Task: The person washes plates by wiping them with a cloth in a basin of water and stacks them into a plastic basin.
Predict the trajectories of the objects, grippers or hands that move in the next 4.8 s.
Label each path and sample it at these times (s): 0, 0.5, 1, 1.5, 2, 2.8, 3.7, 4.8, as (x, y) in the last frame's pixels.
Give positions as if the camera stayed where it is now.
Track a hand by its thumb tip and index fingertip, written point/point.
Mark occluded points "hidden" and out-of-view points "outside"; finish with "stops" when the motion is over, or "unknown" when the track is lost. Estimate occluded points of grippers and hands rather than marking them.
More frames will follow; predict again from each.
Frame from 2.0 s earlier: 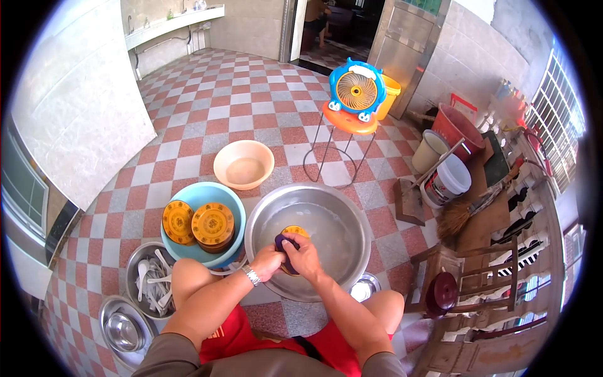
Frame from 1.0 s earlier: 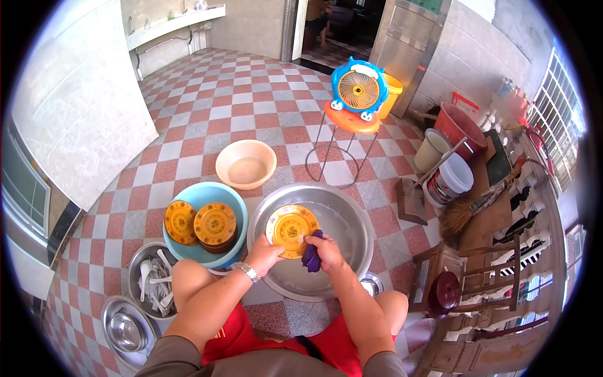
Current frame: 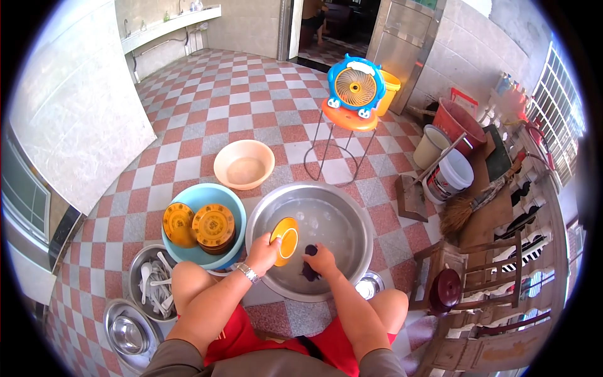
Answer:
yellow patterned plate: (285, 240) (279, 244) (293, 253) (298, 255) (296, 235) (297, 272) (290, 230) (296, 272)
purple cloth: (310, 264) (304, 267) (287, 239) (308, 247) (308, 248) (306, 255) (301, 248) (311, 257)
left hand: (280, 239)/(278, 240) (276, 241)/(278, 241) (288, 254)/(293, 247) (294, 258)/(300, 251) (286, 246)/(291, 236) (289, 254)/(300, 256) (280, 235)/(290, 229) (291, 259)/(301, 260)
right hand: (303, 254)/(316, 244) (304, 260)/(305, 256) (288, 245)/(288, 234) (311, 225)/(309, 227) (321, 231)/(308, 230) (298, 236)/(300, 240) (315, 230)/(301, 231) (300, 237)/(299, 244)

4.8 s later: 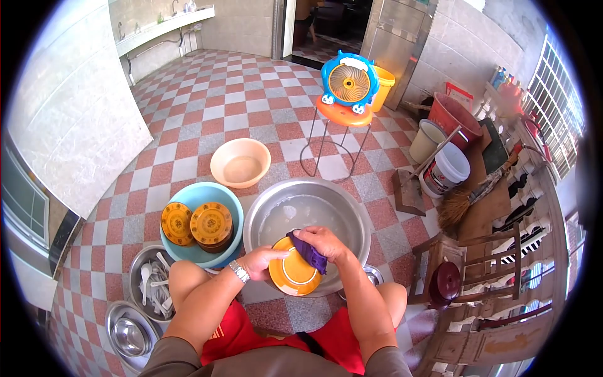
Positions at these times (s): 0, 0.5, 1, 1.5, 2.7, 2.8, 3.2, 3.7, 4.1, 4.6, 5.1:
yellow patterned plate: (294, 267) (287, 236) (270, 223) (284, 231) (298, 247) (298, 247) (302, 246) (307, 227) stops
purple cloth: (308, 252) (310, 239) (287, 257) (283, 265) stops
left hand: (288, 254)/(298, 255) (279, 235)/(291, 229) (268, 227)/(273, 218) (287, 247)/(287, 231) (288, 276)/(291, 263) (288, 276)/(291, 263) (287, 273)/(291, 260) (286, 271)/(289, 259) (285, 265)/(286, 254) stops
right hand: (297, 232)/(296, 239) (313, 216)/(304, 222) (294, 237)/(293, 246) (308, 225)/(297, 233) (307, 252)/(308, 252) (307, 251)/(308, 252) (308, 246)/(307, 246) (318, 223)/(323, 227) stops

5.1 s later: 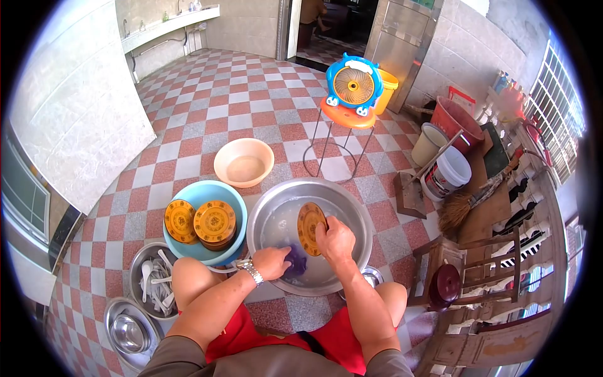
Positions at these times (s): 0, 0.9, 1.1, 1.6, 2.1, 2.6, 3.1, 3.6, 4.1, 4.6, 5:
yellow patterned plate: (312, 228) (300, 220) (286, 216) (271, 215) (279, 217) (281, 220) (275, 216) (175, 203) (182, 221) stops
left hand: (288, 263)/(288, 250) (281, 229)/(288, 225) (272, 224)/(277, 214) (263, 222)/(265, 215) (272, 222)/(274, 215) (274, 226)/(275, 219) (267, 220)/(268, 215) (168, 201)/(167, 196) (177, 219)/(175, 212) (176, 222)/(159, 209) (180, 250)/(176, 251)
right hand: (323, 224)/(327, 229) (320, 218)/(315, 219) (323, 213)/(319, 213) (316, 221)/(317, 216) (462, 356)/(462, 354) outside (418, 366)/(406, 364) (308, 243)/(306, 241) (300, 252)/(300, 250) (295, 258)/(295, 256) (291, 259)/(291, 257)

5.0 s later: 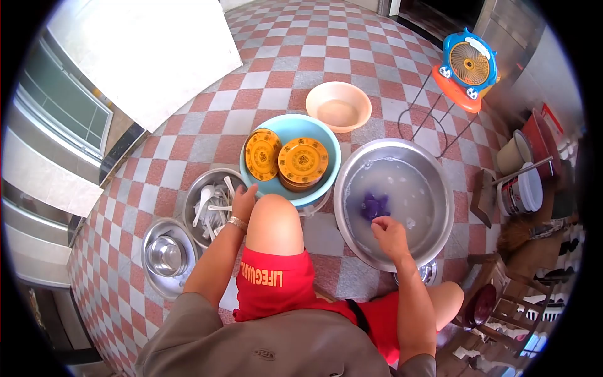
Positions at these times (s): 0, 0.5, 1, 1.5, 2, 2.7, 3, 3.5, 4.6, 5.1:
yellow patterned plate: (263, 154) (263, 154) (262, 130) (244, 115) (222, 112) (206, 114) stops
light blue plastic basin of plates: (290, 160) (290, 158) (288, 138) (267, 119) (243, 109) (225, 108) stops
left hand: (255, 184)/(249, 184) (267, 186)/(268, 187) (264, 163)/(266, 165) (250, 143)/(251, 145) (236, 131)/(239, 136) (239, 142)/(244, 145) (263, 119)/(273, 115) (360, 260)/(371, 249) (352, 245)/(352, 238) (358, 224)/(344, 207)
right hand: (375, 225)/(375, 223) (380, 230)/(380, 229) (382, 227)/(382, 225) (382, 219)/(383, 218) (387, 224)/(387, 222) (453, 235)/(454, 231) (481, 249)/(483, 245) (436, 286)/(439, 280) (410, 265)/(418, 251) (444, 239)/(443, 237)

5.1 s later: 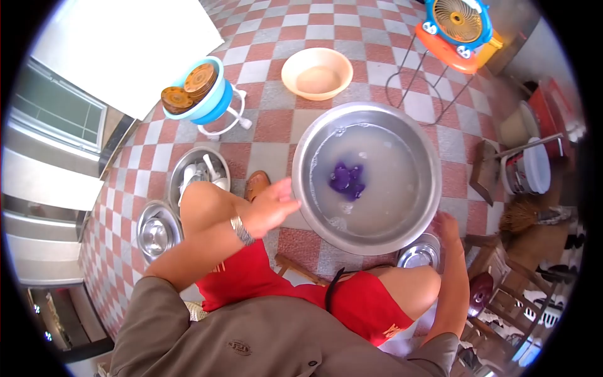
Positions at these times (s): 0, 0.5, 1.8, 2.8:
large metal basin: (367, 178) (369, 177) (366, 174) (262, 147)
left hand: (303, 200)/(296, 181) (313, 142)/(313, 147) (310, 131)/(310, 135) (202, 124)/(208, 126)
right hand: (434, 217)/(433, 214) (438, 188)/(432, 191) (436, 178)/(440, 185) (326, 125)/(331, 131)

